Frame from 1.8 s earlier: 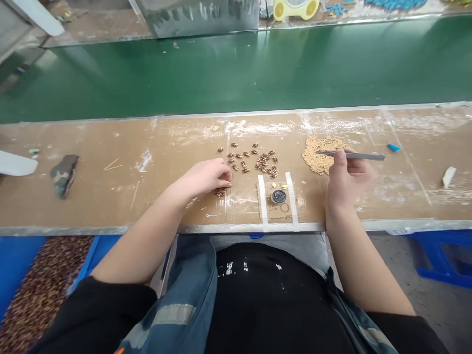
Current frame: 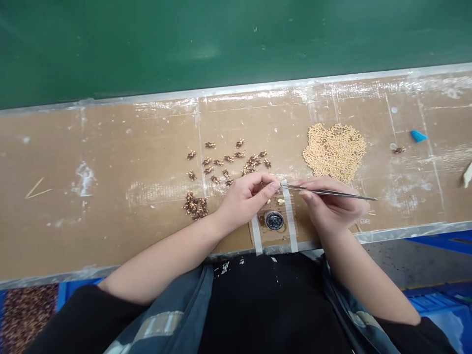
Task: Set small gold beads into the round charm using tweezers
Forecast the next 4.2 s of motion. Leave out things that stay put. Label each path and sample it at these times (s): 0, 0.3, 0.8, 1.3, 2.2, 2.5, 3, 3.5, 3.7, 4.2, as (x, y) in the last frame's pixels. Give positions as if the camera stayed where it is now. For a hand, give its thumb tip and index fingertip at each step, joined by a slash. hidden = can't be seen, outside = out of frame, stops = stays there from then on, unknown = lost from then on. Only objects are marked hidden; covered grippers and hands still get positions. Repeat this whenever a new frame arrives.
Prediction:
metal tweezers: (330, 192) (335, 189) (333, 195) (342, 198) (314, 240) (314, 243) (316, 237) (342, 195) (342, 186) (339, 186)
small brown and gold charm: (279, 183) (279, 183) (281, 184) (278, 178) (276, 169) (278, 170) (279, 174) (283, 181) (285, 183) (286, 184)
left hand: (283, 185)/(276, 194) (284, 181)/(275, 193) (284, 180)/(276, 195) (278, 177)/(280, 179) (275, 178)/(279, 168) (277, 178)/(281, 169) (280, 182)/(280, 178) (281, 186)/(284, 183) (283, 191)/(285, 187) (285, 192)/(286, 188)
right hand: (295, 192)/(298, 189) (300, 189)/(303, 185) (297, 191)/(300, 190) (309, 200)/(309, 197) (284, 234)/(283, 231) (283, 235)/(283, 233) (283, 232)/(282, 229) (324, 195)/(314, 192) (328, 185)/(316, 183) (323, 184)/(312, 185)

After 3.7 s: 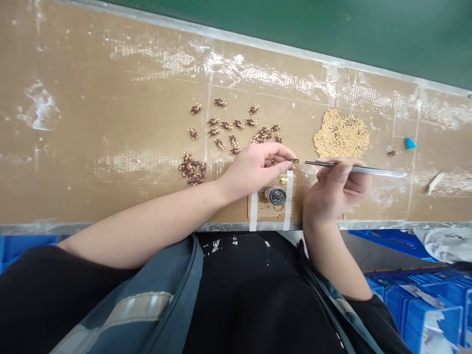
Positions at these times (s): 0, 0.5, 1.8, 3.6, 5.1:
metal tweezers: (355, 168) (353, 168) (332, 156) (334, 162) (330, 155)
small brown and gold charm: (295, 160) (296, 162) (249, 108) hidden hidden
left hand: (292, 168)/(294, 165) (293, 170)/(295, 166) (247, 115)/(246, 117) (183, 165)/(183, 159) unknown
right hand: (342, 166)/(327, 164) (338, 163)/(323, 166) (326, 154)/(312, 151) (326, 162)/(310, 163) (334, 151)/(307, 147)

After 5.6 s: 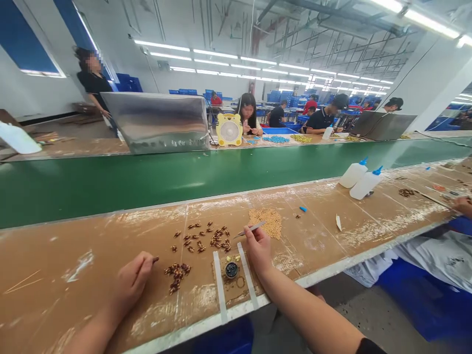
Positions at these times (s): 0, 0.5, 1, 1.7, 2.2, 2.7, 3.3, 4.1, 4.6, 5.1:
metal tweezers: (248, 231) (248, 238) (251, 239) (261, 228) (276, 220) (269, 222) (267, 219) (268, 219) (269, 220) (258, 236)
small brown and gold charm: (155, 260) (235, 232) (233, 231) (231, 229) (226, 224) (229, 225) (231, 224) (233, 224) (227, 223) (234, 230)
left hand: (150, 258)/(148, 271) (234, 232)/(233, 239) (242, 246)/(238, 246) (234, 233)/(236, 230) (226, 227)/(228, 225) (231, 228)/(229, 224) (233, 227)/(232, 224) (235, 225)/(235, 224) (227, 225)/(232, 221) (231, 232)/(239, 234)
right hand: (244, 227)/(242, 231) (250, 236)/(247, 236) (250, 236)/(248, 239) (258, 227)/(257, 226) (264, 221)/(268, 222) (259, 222)/(265, 223) (257, 219)/(263, 221) (260, 220)/(262, 221) (260, 221)/(265, 221) (248, 240)/(255, 240)

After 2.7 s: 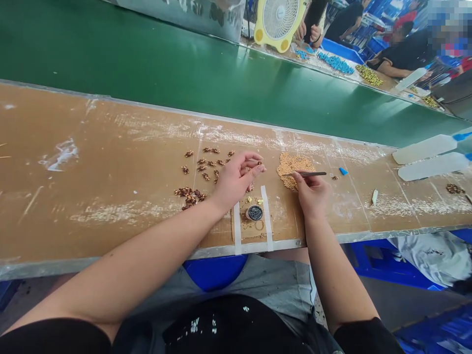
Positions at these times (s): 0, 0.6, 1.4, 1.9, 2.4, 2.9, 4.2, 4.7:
metal tweezers: (304, 174) (305, 171) (305, 170) (313, 173) (303, 190) (288, 204) (300, 206) (302, 195)
left hand: (262, 168)/(261, 162) (265, 167)/(266, 163) (271, 166)/(270, 164) (259, 162)/(267, 160) (260, 172)/(271, 178) (261, 171)/(271, 170) (254, 170)/(265, 176) (254, 167)/(271, 159)
right hand: (293, 171)/(295, 174) (293, 167)/(296, 170) (293, 168)/(295, 170) (302, 170)/(303, 172) (290, 191)/(292, 191) (272, 207)/(274, 205) (275, 210)/(282, 208) (299, 198)/(294, 198)

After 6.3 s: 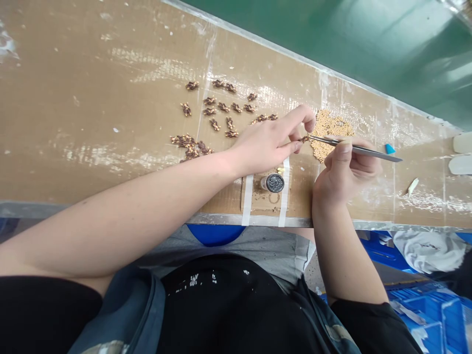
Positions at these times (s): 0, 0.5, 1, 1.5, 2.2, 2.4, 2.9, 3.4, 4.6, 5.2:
metal tweezers: (355, 149) (355, 150) (359, 149) (344, 148) (359, 145) (358, 149) (347, 157) stops
small brown and gold charm: (305, 139) (304, 138) (304, 138) (301, 135) (299, 131) (292, 131) (279, 141) (287, 138) hidden hidden
left hand: (295, 147)/(308, 136) (294, 147)/(307, 138) (294, 145)/(307, 136) (294, 142)/(305, 133) (292, 139)/(300, 128) (285, 136)/(292, 126) (271, 139)/(271, 142) (288, 140)/(287, 143) (292, 138)/(290, 145) (293, 139)/(289, 147)
right hand: (346, 144)/(333, 144) (344, 143)/(333, 144) (347, 143)/(338, 142) (334, 144)/(322, 144) (354, 137)/(341, 133) (351, 143)/(348, 143) (334, 151)/(333, 154) (332, 150)/(332, 156) (331, 150)/(329, 155) (334, 147)/(333, 153)

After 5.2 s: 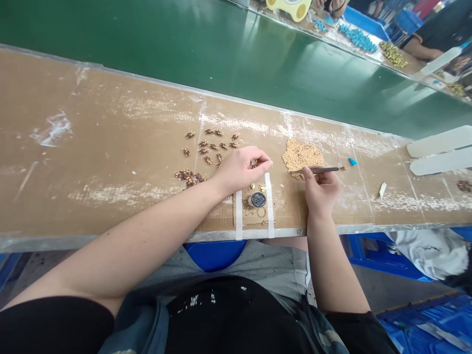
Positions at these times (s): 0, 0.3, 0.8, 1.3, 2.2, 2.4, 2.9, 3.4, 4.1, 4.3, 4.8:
metal tweezers: (314, 170) (313, 170) (313, 156) (297, 143) (300, 145) (299, 146) (295, 141) (281, 168) (279, 172) (277, 174) (279, 176)
small brown and gold charm: hidden hidden (272, 163) (264, 150) (263, 148) (263, 149) hidden hidden hidden hidden hidden
left hand: (268, 164)/(267, 170) (268, 165)/(267, 171) (273, 156)/(271, 169) (266, 144)/(259, 158) (265, 143)/(262, 156) (263, 143)/(261, 155) (243, 109)/(247, 135) (200, 186)/(202, 185) (206, 183)/(204, 185) (207, 182)/(207, 186) (202, 184)/(206, 185)
right hand: (303, 166)/(305, 170) (301, 166)/(303, 170) (300, 155)/(302, 160) (283, 141)/(287, 143) (283, 142)/(287, 145) (282, 143)/(285, 146) (290, 141)/(288, 145) (272, 181)/(271, 177) (269, 192)/(268, 182) stops

